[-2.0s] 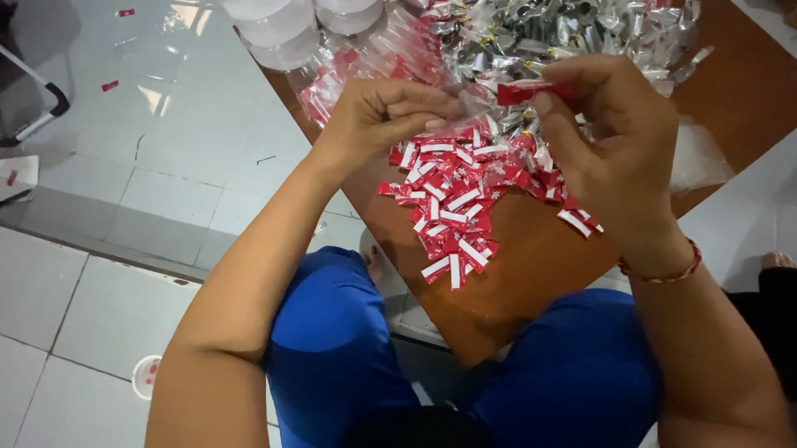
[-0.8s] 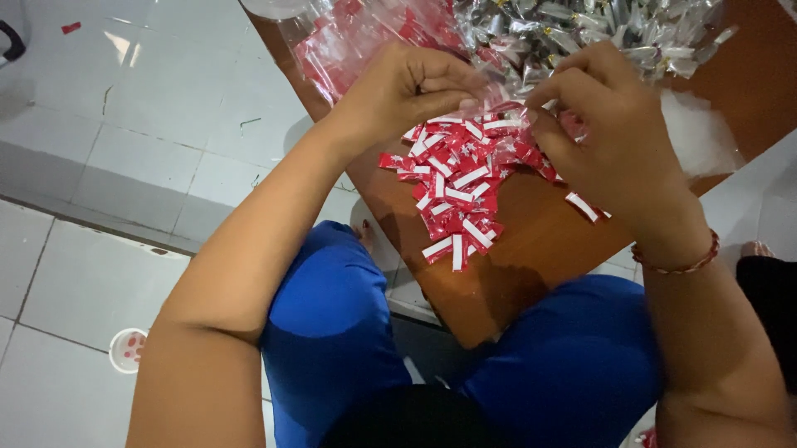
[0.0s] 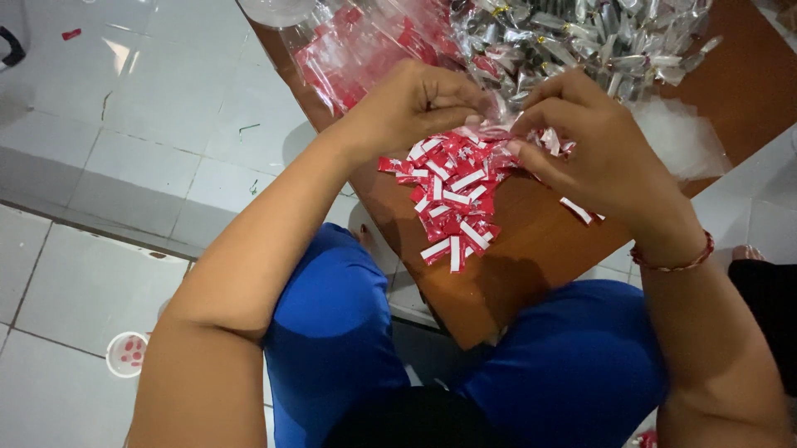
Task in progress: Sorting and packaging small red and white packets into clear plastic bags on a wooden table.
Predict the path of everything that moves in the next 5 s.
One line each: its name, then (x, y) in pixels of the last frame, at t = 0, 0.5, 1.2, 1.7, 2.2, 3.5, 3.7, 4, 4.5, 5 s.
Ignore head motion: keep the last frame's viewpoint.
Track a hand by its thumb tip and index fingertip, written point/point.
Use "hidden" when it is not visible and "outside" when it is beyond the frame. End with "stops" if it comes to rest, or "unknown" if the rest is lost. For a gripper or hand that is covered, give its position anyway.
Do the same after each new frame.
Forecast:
clear plastic bag: (498, 119) (516, 134) (516, 147) (512, 140) (504, 139) (478, 85) (478, 86) (477, 90) (503, 110) (507, 125)
red and white packet: (498, 132) (526, 146) (519, 167) (519, 158) (511, 154) (483, 95) (483, 97) (480, 100) (492, 116) (498, 132)
red and white packet: (467, 180) (467, 180) (467, 180) (467, 180) (467, 180) (467, 180) (470, 176) (512, 129) (559, 95) (534, 108)
left hand: (480, 121)/(495, 111) (487, 60)/(486, 89) (501, 180)/(512, 168) (496, 161)/(510, 147) (495, 155)/(506, 140) (462, 99)/(465, 82) (463, 102)/(467, 84) (458, 104)/(464, 84) (473, 120)/(479, 102) (481, 133)/(490, 114)
right hand: (517, 148)/(518, 135) (550, 138)/(561, 142) (542, 163)/(541, 166) (535, 165)/(521, 147) (525, 155)/(512, 137) (482, 182)/(464, 175) (473, 182)/(471, 176) (521, 140)/(514, 131) (570, 103)/(569, 87) (548, 120)/(557, 99)

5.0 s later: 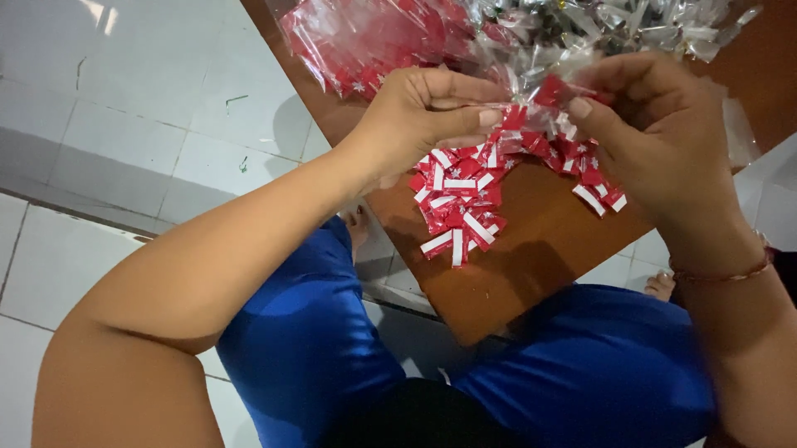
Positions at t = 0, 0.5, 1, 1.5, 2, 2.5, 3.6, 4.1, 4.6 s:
clear plastic bag: (523, 109) (537, 127) (538, 137) (536, 143) (536, 141) (536, 144) (501, 90) (505, 94) (513, 102)
red and white packet: (512, 118) (523, 144) (521, 152) (525, 164) (520, 156) (526, 162) (501, 104) (500, 110) (500, 115)
red and white packet: (558, 92) (535, 120) (517, 129) (509, 137) (506, 130) (501, 136) (477, 77) (480, 81) (491, 84)
red and white packet: hidden hidden hidden hidden hidden hidden (491, 192) (501, 154) (581, 88)
left hand: (492, 119)/(503, 96) (505, 148)/(516, 125) (509, 158)/(528, 131) (518, 162)/(487, 174) (512, 155)/(526, 154) (515, 164)/(534, 151) (484, 91)/(491, 76) (481, 94)/(492, 78) (487, 100)/(496, 82)
right hand: (570, 105)/(583, 79) (558, 124)/(567, 72) (539, 138)/(555, 123) (528, 146)/(551, 143) (541, 142)/(536, 127) (536, 144)/(539, 141) (493, 206)/(497, 195) (508, 171)/(505, 168) (609, 82)/(590, 71)

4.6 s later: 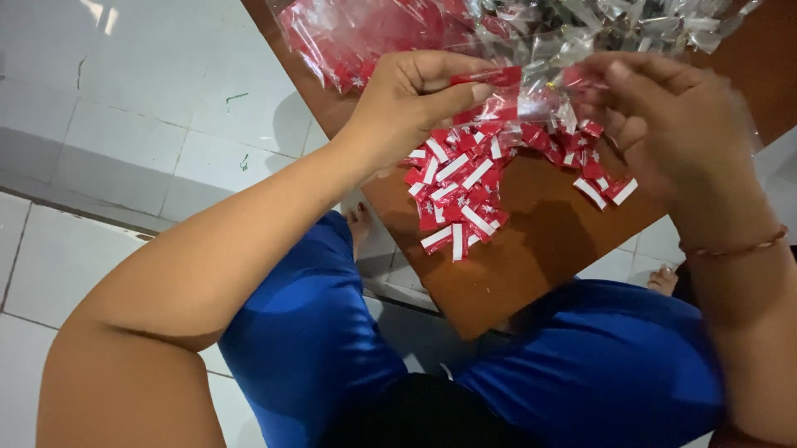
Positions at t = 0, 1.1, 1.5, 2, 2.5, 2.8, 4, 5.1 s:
clear plastic bag: (511, 95) (519, 119) (526, 130) (538, 139) (540, 141) (540, 145) (527, 145) (516, 92)
red and white packet: (498, 108) (502, 130) (506, 147) hidden hidden hidden hidden hidden
red and white packet: (488, 77) (489, 103) (498, 119) hidden hidden hidden hidden hidden
red and white packet: (580, 80) (568, 92) (552, 97) (547, 108) (527, 120) (518, 126) (514, 127) (490, 69)
left hand: (484, 92)/(494, 75) (491, 116)/(499, 96) (497, 132)/(507, 118) (510, 146)/(532, 115) (513, 153)/(534, 125) (518, 158)/(531, 151) (514, 152)/(526, 153) (491, 94)/(507, 84)
right hand: (608, 73)/(589, 63) (579, 102)/(594, 90) (571, 109)/(597, 106) (570, 126)/(567, 99) (551, 124)/(567, 116) (535, 134)/(563, 124) (548, 136)/(536, 126) (570, 102)/(567, 99)

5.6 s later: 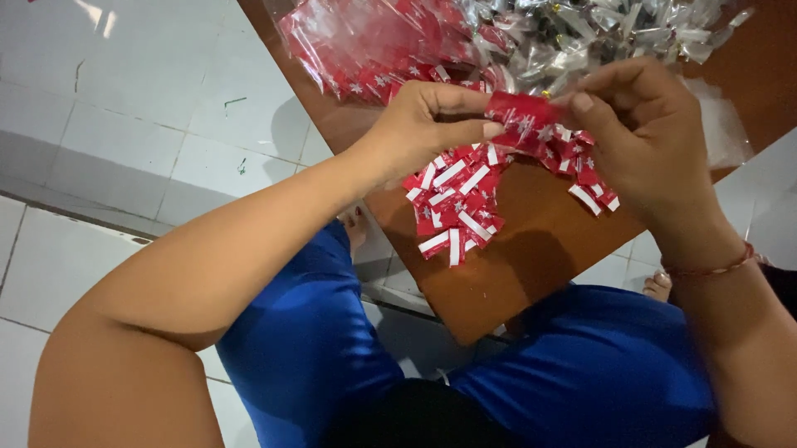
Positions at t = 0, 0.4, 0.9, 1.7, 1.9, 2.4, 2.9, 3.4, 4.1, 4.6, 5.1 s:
clear plastic bag: (526, 119) (520, 125) (521, 133) (505, 81) outside outside (459, 75) (471, 114) (388, 59) (380, 39) (375, 39)
left hand: (492, 131)/(503, 111) (495, 147)/(495, 143) (491, 173)/(484, 169) (244, 382)/(195, 397) (241, 387)/(194, 404) (261, 362)/(218, 377) (274, 352)/(289, 337) (469, 161)/(437, 117) (394, 87)/(391, 96) (399, 63)/(368, 71) (424, 93)/(430, 70)
right hand: (578, 98)/(580, 89) (568, 111)/(567, 102) (561, 127)/(559, 119) (554, 67)/(550, 58) outside outside (490, 54)/(481, 44) (504, 95)/(485, 73) (549, 42)/(551, 26) (548, 45)/(544, 35) (569, 40)/(570, 26)

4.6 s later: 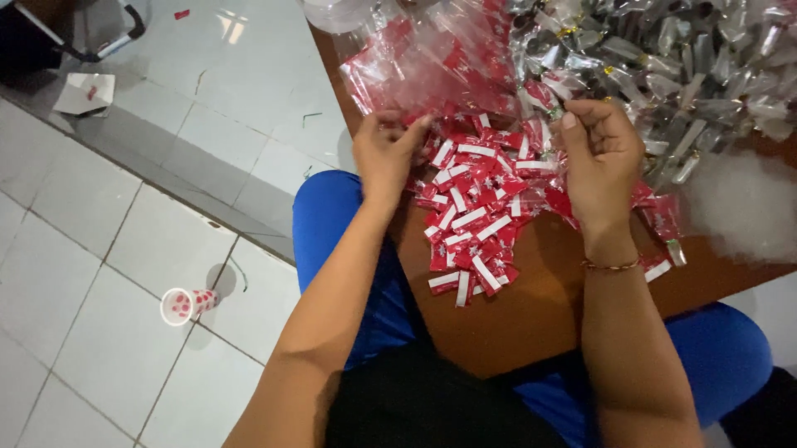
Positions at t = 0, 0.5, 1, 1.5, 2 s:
clear plastic bag: hidden hidden (730, 180) (744, 194) (523, 189)
left hand: (427, 117)/(404, 119) (431, 153)/(441, 133) (429, 154)/(434, 142) (464, 210)/(469, 192) (496, 168)/(513, 165)
right hand: (568, 116)/(566, 107) (587, 115)/(587, 104) (701, 197)/(735, 177) (743, 197)/(786, 162) (539, 197)/(538, 186)

